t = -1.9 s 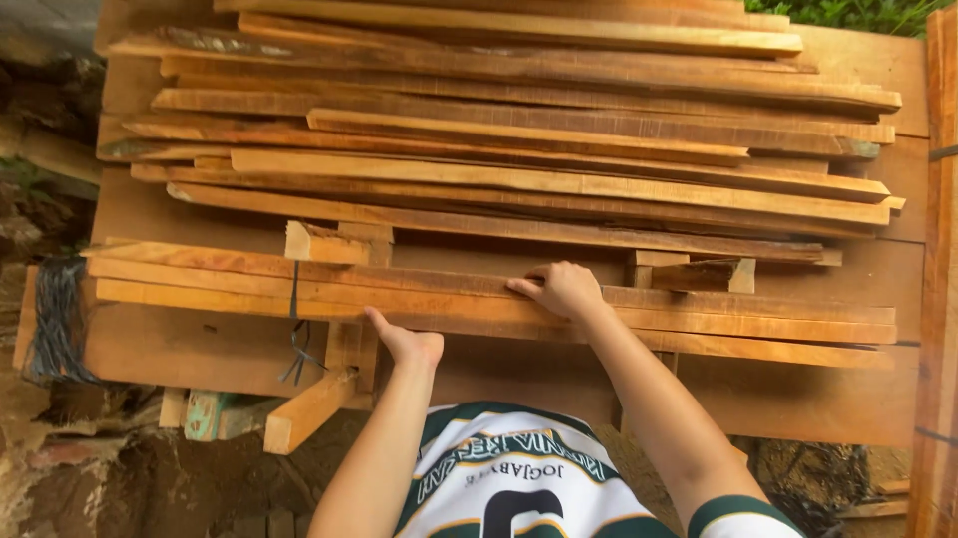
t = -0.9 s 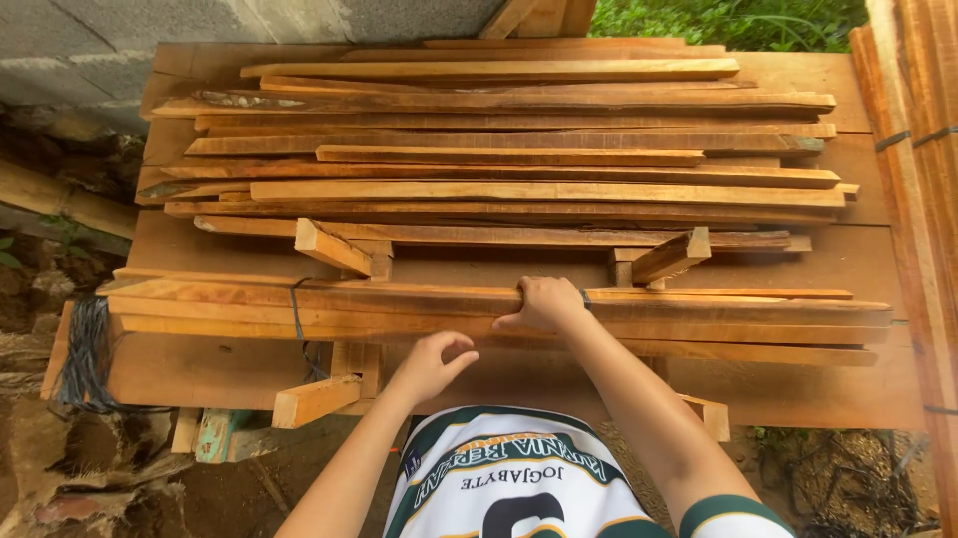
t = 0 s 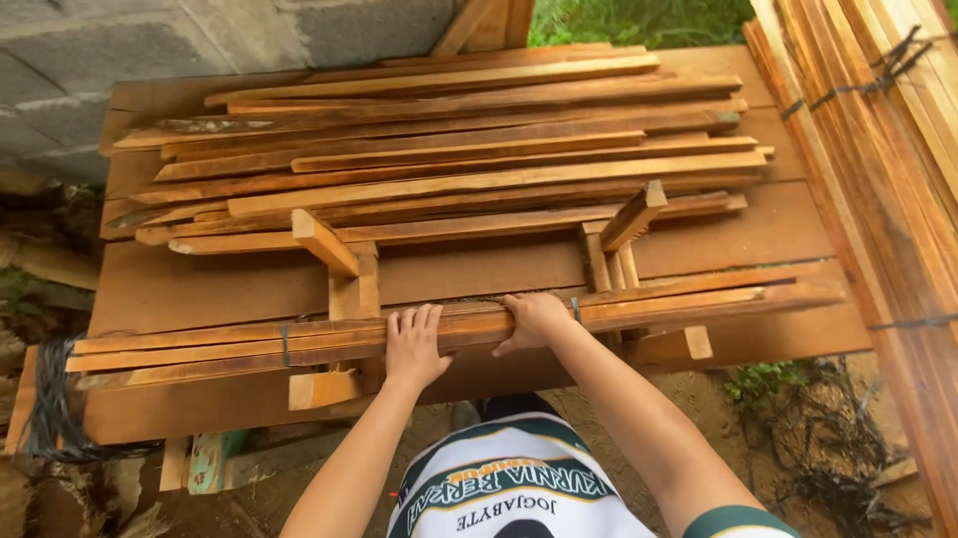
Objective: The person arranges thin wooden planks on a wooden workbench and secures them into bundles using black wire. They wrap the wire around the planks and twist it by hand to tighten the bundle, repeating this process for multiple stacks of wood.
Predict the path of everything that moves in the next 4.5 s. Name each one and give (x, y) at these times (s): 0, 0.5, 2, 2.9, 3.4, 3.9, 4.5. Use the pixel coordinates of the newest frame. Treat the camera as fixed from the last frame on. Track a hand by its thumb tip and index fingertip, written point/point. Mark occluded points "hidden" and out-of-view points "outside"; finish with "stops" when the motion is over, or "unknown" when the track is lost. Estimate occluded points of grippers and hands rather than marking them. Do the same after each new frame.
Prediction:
tied bundle of reddish-brown planks: (464, 327) (465, 327) (488, 325) (459, 326) (446, 328) (430, 326) (441, 330)
left hand: (445, 360)/(437, 308) (428, 349)/(430, 312) (558, 325)/(544, 281) (433, 350)/(435, 310) (369, 335)/(390, 359) (360, 301)/(374, 331) (371, 313)/(388, 347)
right hand: (500, 360)/(504, 304) (502, 349)/(502, 296) (579, 322)/(577, 333) (481, 352)/(477, 310) (399, 345)/(419, 315) (401, 357)/(409, 312) (445, 303)/(492, 308)

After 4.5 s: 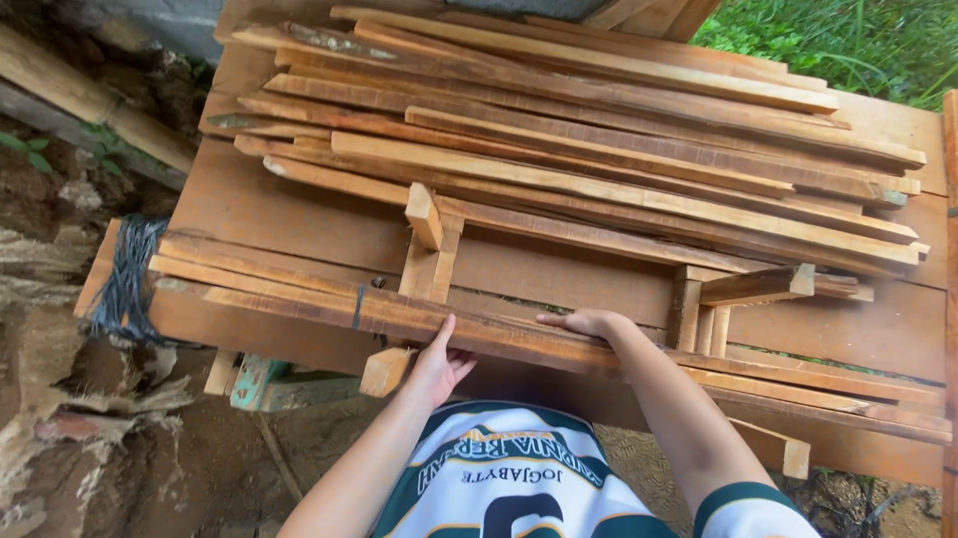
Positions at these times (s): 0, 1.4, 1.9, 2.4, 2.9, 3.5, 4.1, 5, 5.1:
tied bundle of reddish-brown planks: (516, 341) (538, 345) (542, 346) (569, 351) (580, 362) (569, 354) (551, 350) (514, 349) (524, 351)
left hand: (456, 306)/(455, 336) (468, 333)/(480, 365) (596, 377)/(591, 363) (704, 385)/(673, 348) (715, 381)/(681, 350) (686, 393)/(684, 347) (479, 334)/(473, 355) (474, 335)/(476, 358) (475, 339)/(474, 364)
right hand: (533, 319)/(570, 330) (533, 337)/(564, 331) (661, 395)/(631, 410) (734, 368)/(667, 378) (731, 373)/(674, 373) (727, 378)/(662, 386) (567, 346)/(580, 323) (533, 324)/(532, 324) (543, 328)/(544, 318)

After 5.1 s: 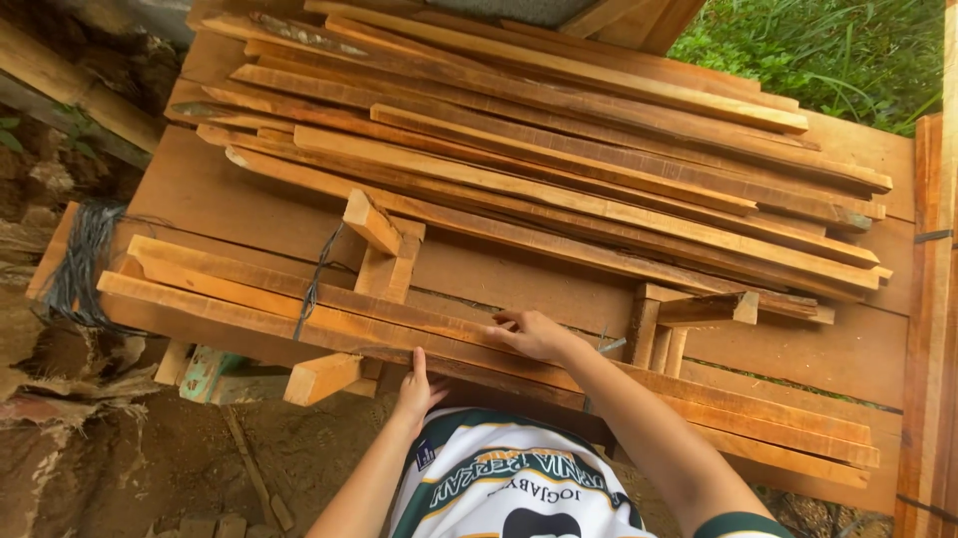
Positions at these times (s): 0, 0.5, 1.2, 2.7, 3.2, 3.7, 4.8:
tied bundle of reddish-brown planks: (472, 356) (484, 356) (489, 360) outside outside outside outside
left hand: (420, 341)/(425, 366) (420, 352)/(432, 370) (417, 339)/(430, 344) (754, 519)/(757, 486) outside outside outside
right hand: (491, 333)/(496, 323) (571, 389)/(586, 348) (572, 381)/(587, 364) outside outside outside outside

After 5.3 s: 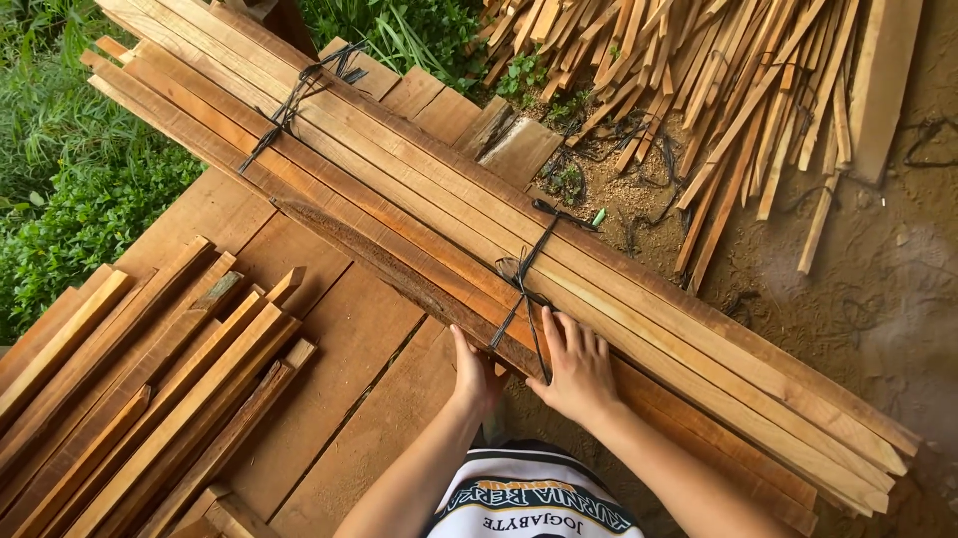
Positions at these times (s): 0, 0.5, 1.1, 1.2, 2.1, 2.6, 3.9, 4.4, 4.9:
tied bundle of reddish-brown planks: (427, 276) (424, 270) (424, 274) (423, 272) (434, 309) (427, 305) (408, 274) (410, 269) (426, 268)
left hand: (446, 302)/(478, 332) (443, 304)/(483, 321) (450, 302)/(472, 325) (452, 318)/(469, 341) (471, 344)/(505, 343) (474, 334)/(494, 344) (328, 219)/(349, 241) (332, 208)/(341, 241) (405, 261)/(378, 239)
right hand: (532, 378)/(543, 303) (527, 377)/(533, 305) (514, 374)/(530, 309) (519, 346)/(549, 283) (585, 217)/(582, 229) (590, 247)/(586, 250) (419, 135)/(438, 160) (406, 144)/(434, 145) (421, 272)/(418, 226)

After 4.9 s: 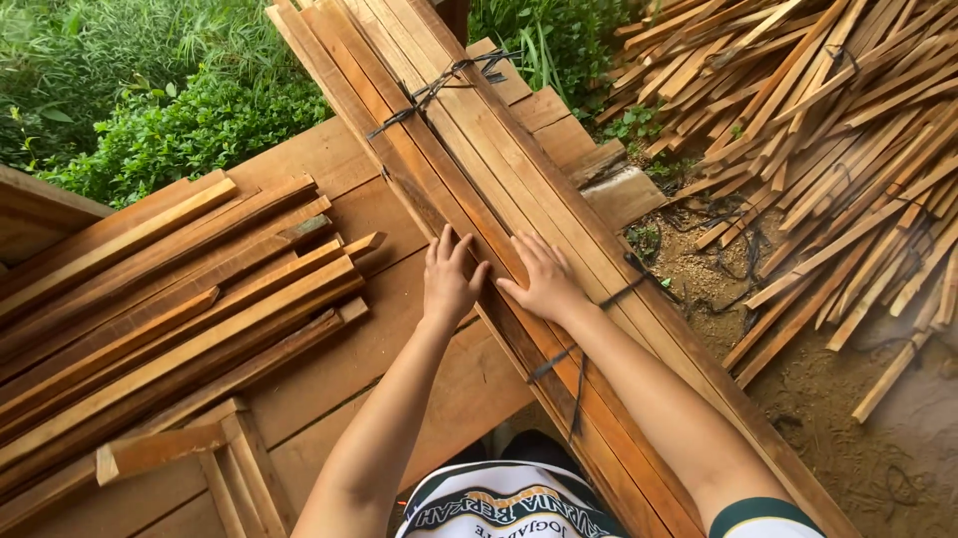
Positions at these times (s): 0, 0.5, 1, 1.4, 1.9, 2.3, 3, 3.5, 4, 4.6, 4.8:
tied bundle of reddish-brown planks: (486, 276) (509, 301) (532, 273) stops
pale yellow wooden plank: (150, 374) (150, 374) (150, 374) (150, 374) (150, 374) (150, 374) (66, 422) (114, 426) outside outside outside
left hand: (487, 266)/(469, 238) (530, 369)/(515, 332) (425, 409)/(397, 373) (140, 536)/(100, 504) outside outside outside outside outside outside outside
right hand: (497, 282)/(510, 238) (546, 390)/(553, 336) (490, 439)/(491, 380) outside/(178, 509) outside outside (8, 467)/(34, 427) (109, 433)/(93, 414) outside outside outside

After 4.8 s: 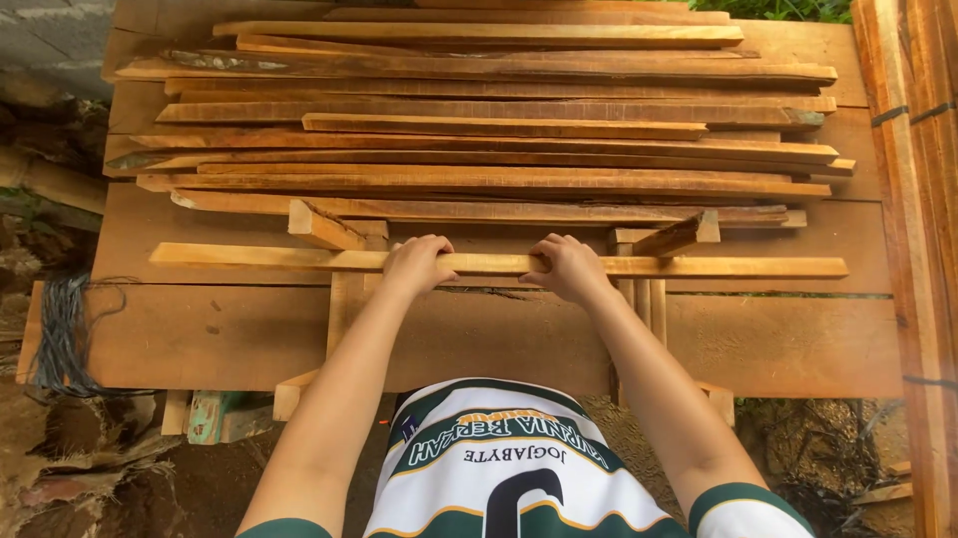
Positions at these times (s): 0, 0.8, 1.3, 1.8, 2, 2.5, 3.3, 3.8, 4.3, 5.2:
pale yellow wooden plank: (498, 263) (497, 274) (498, 329) (502, 357) (505, 358) (500, 362) (492, 361) (495, 360) (494, 353) (489, 341)
brown plank with bark edge: (482, 212) (482, 212) (482, 212) (482, 212) (482, 212) (482, 212) (482, 212) (482, 212) (482, 212) (466, 197)
left hand: (453, 277)/(451, 256) (459, 281)/(444, 267) (455, 336)/(441, 320) (454, 363)/(440, 346) (453, 364)/(440, 348) (452, 370)/(435, 354) (442, 365)/(438, 348) (447, 364)/(436, 347) (447, 347)/(442, 349) (433, 198)/(432, 174)
right hand: (527, 280)/(536, 257) (508, 282)/(520, 270) (507, 339)/(518, 324) (506, 366)/(517, 350) (510, 369)/(520, 350) (519, 372)/(541, 353) (517, 369)/(534, 351) (516, 369)/(538, 357) (521, 338)/(531, 334) (544, 202)/(547, 175)

